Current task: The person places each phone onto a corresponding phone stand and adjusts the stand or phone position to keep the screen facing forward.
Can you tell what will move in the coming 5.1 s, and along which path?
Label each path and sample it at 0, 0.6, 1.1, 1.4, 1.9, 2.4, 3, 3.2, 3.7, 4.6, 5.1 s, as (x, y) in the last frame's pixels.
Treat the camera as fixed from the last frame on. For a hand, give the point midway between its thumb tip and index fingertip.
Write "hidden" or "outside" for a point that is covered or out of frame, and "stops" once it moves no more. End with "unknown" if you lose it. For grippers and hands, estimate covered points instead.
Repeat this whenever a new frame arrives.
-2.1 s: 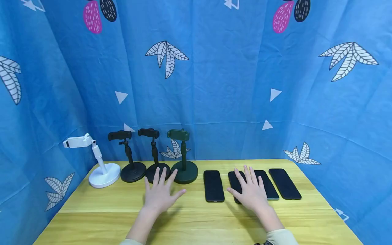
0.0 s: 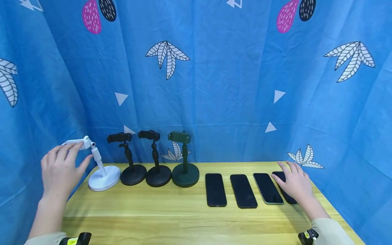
left hand: (89, 149) (81, 143) (75, 145) (73, 145) (72, 147) (75, 148) (76, 151) stops

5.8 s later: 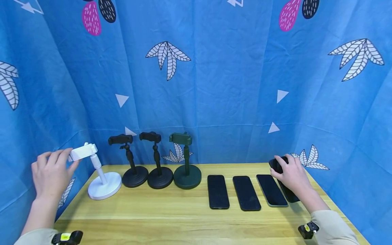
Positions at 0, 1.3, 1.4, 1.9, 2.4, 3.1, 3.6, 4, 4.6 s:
black smartphone: (286, 180) (264, 179) (260, 179) (246, 181) (236, 181) (219, 185) (208, 184) (197, 184) (184, 184)
right hand: (274, 162) (249, 162) (246, 163) (233, 168) (223, 169) (206, 172) (194, 172) (183, 172) (170, 174)

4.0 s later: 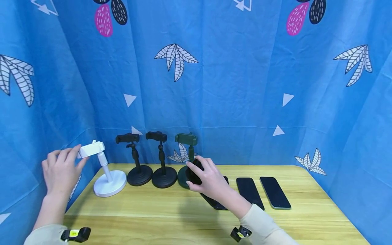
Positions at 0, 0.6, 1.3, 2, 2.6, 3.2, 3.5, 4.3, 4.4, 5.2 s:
black smartphone: (202, 183) (189, 183) (176, 183) (164, 179) (154, 177) (143, 176) (138, 174) (130, 167) (130, 166) (119, 159)
right hand: (188, 172) (176, 173) (162, 174) (151, 170) (142, 168) (132, 167) (127, 166) (120, 159) (119, 159) (110, 150)

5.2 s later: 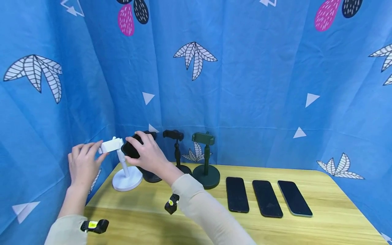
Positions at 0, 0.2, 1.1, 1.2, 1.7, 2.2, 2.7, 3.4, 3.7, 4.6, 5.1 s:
black smartphone: (138, 156) (136, 156) (131, 153) (129, 153) (123, 150) (117, 147) (115, 145) (112, 144) (107, 145) stops
white phone stand: (123, 161) (123, 161) (122, 162) (123, 163) (125, 175) (126, 175) (124, 168) (124, 167) (123, 165) (123, 167) (123, 170)
right hand: (129, 147) (128, 147) (122, 143) (121, 143) (115, 141) (110, 137) (108, 131) (105, 130) (99, 132) stops

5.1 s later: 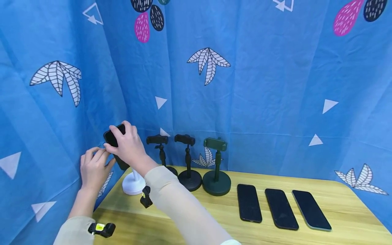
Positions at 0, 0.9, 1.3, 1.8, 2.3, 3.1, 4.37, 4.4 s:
right hand: (111, 135) (115, 133) (116, 132) (118, 132) (118, 132) (116, 132) (130, 141) (130, 141)

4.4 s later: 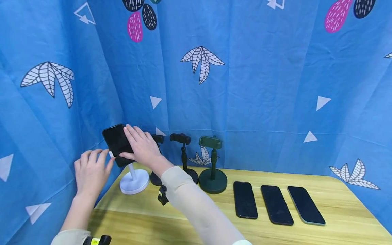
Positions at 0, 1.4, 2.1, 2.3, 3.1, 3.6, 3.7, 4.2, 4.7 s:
left hand: (113, 154) (126, 158) (138, 152) (142, 150) (147, 142) stops
right hand: (125, 141) (155, 158) (179, 166) (186, 169) (216, 179) (230, 182) (231, 182) (236, 176) (239, 172)

